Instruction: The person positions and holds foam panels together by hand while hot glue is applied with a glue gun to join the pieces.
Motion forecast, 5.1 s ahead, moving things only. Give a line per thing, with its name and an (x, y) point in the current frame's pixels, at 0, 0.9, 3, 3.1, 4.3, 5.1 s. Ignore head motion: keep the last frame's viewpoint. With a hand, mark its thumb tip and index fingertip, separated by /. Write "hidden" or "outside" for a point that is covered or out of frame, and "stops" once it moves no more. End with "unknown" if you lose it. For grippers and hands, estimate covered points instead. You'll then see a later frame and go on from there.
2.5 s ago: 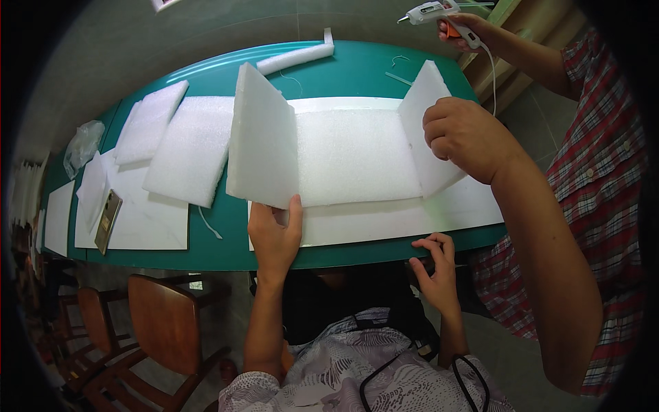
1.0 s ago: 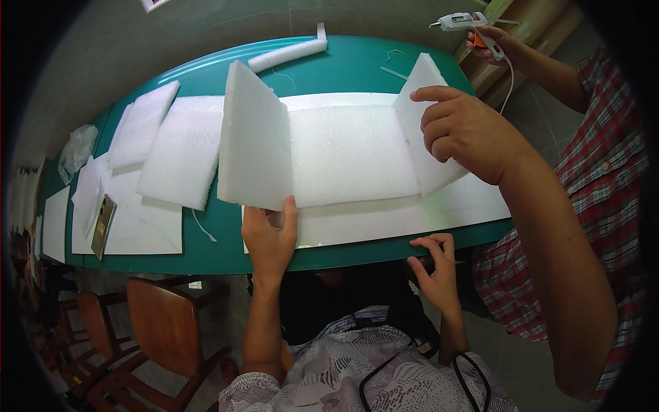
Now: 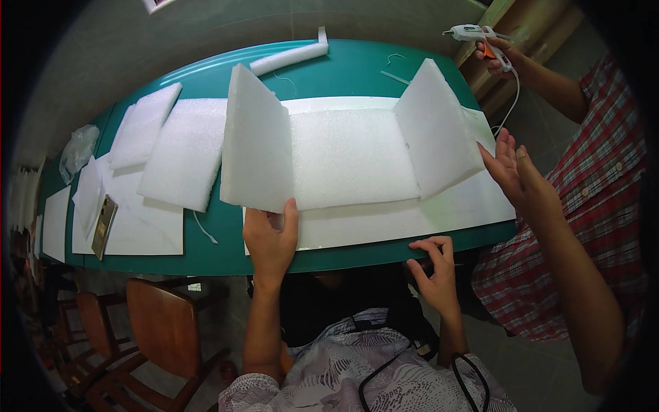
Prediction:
right hand: (411, 262)/(414, 247) (410, 263)/(413, 247) (410, 262)/(412, 247) (410, 262)/(412, 247) (424, 233)/(426, 233) (418, 238)/(422, 234)

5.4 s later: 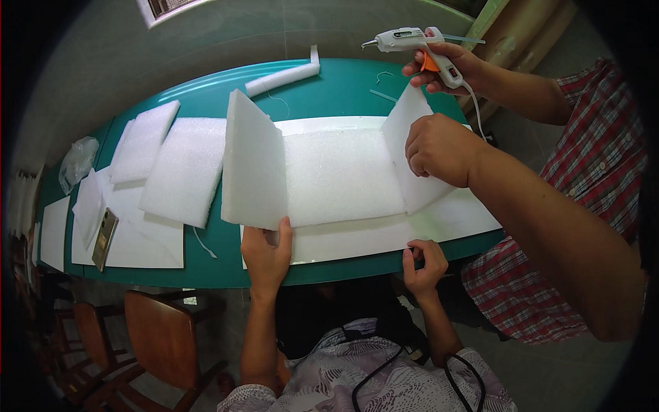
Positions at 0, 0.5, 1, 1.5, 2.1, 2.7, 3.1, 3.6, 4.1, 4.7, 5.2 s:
white foam side panel: (405, 149) (405, 149) (405, 149) (405, 149) (405, 149) (405, 149) (405, 149) (405, 149) (405, 149) (422, 143) (416, 150)
right hand: (408, 248)/(411, 245) (410, 248)/(410, 248) (409, 247)/(410, 247) (408, 247)/(409, 247) (408, 249)/(409, 250) (407, 250)/(408, 250) (407, 248)/(407, 248) (409, 240)/(409, 235) (413, 232)/(415, 224) (422, 196)/(432, 192) (411, 202)/(425, 204)

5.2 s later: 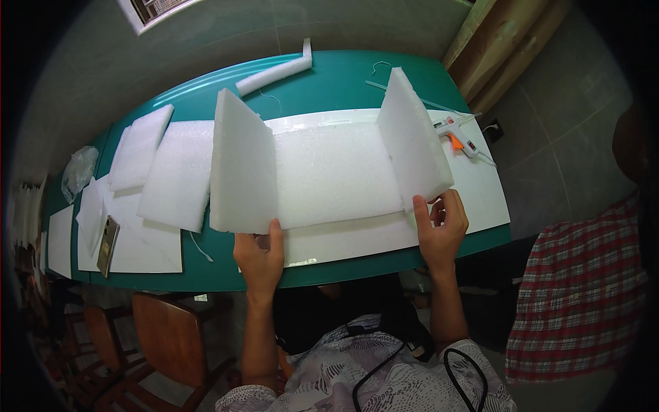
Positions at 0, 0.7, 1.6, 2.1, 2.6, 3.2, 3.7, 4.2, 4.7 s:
white foam side panel: (244, 165) (245, 163) (224, 166) (240, 170) (245, 164) (244, 163) (249, 163) (243, 165) (242, 167)
white foam side panel: (413, 140) (419, 134) (414, 130) (408, 128) (407, 128) (408, 127) (411, 127) (420, 123) (418, 131)
left hand: (273, 222)/(259, 213) (273, 220)/(260, 211) (255, 215)/(239, 210) (269, 213)/(258, 215) (274, 213)/(258, 215) (274, 216)/(261, 222) (278, 218)/(265, 221) (270, 218)/(257, 217) (271, 222)/(258, 223)
right hand: (414, 197)/(429, 199) (414, 201)/(430, 196) (413, 194)/(426, 191) (407, 184)/(421, 184) (409, 184)/(420, 182) (408, 185)/(421, 185) (411, 187)/(423, 186) (408, 194)/(426, 189) (412, 203)/(430, 199)

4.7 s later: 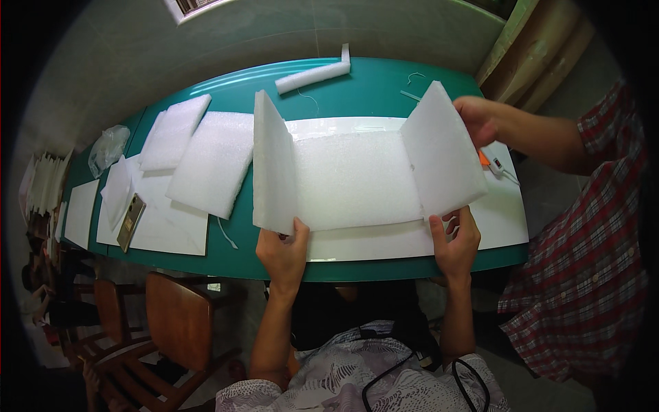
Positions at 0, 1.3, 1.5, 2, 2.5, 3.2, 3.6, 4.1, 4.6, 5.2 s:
white hot glue gun: (494, 165) (494, 165) (494, 165) (455, 131) (471, 144) (552, 142) (544, 194) (380, 183) (360, 180) (356, 195)
white foam side panel: (441, 150) (429, 138) stops
left hand: (297, 218)/(284, 218) (301, 208)/(289, 205) (300, 204)/(287, 201) (302, 199)/(289, 199) (302, 202)/(290, 201) (300, 203)/(289, 200) (301, 202)/(292, 201) (290, 198)/(259, 180) (277, 189)/(253, 167) (277, 190)/(254, 169)
right hand: (430, 215)/(447, 214) (420, 206)/(434, 199) (442, 199)/(448, 180) (447, 144)/(459, 138) (465, 155)/(466, 158) (551, 164)/(548, 152) (541, 233)/(529, 208) (380, 216)/(370, 211) (351, 214)/(343, 208) (352, 232)/(346, 228)

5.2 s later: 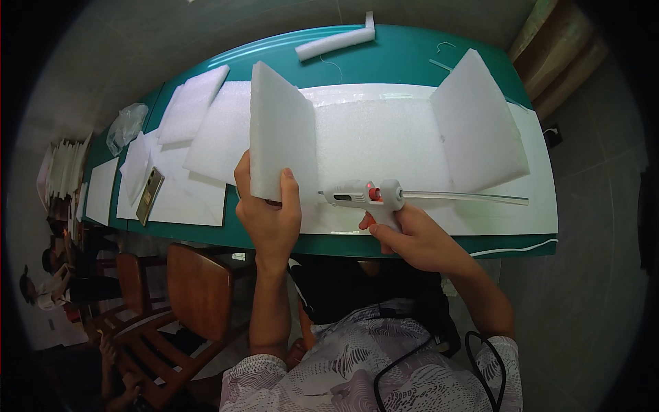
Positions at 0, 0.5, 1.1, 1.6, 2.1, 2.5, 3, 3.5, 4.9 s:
white hot glue gun: (367, 197) (364, 201) (365, 203) (365, 204) (363, 203) (363, 203) (361, 204) (362, 204) (358, 155)
right hand: (370, 228)/(367, 218) (369, 229)/(373, 227) (372, 230)/(374, 227) (371, 229)/(372, 228) (370, 229)/(371, 230) (372, 230)/(371, 229) (370, 232)/(369, 228) (370, 231)/(371, 228) (366, 186)/(367, 183)

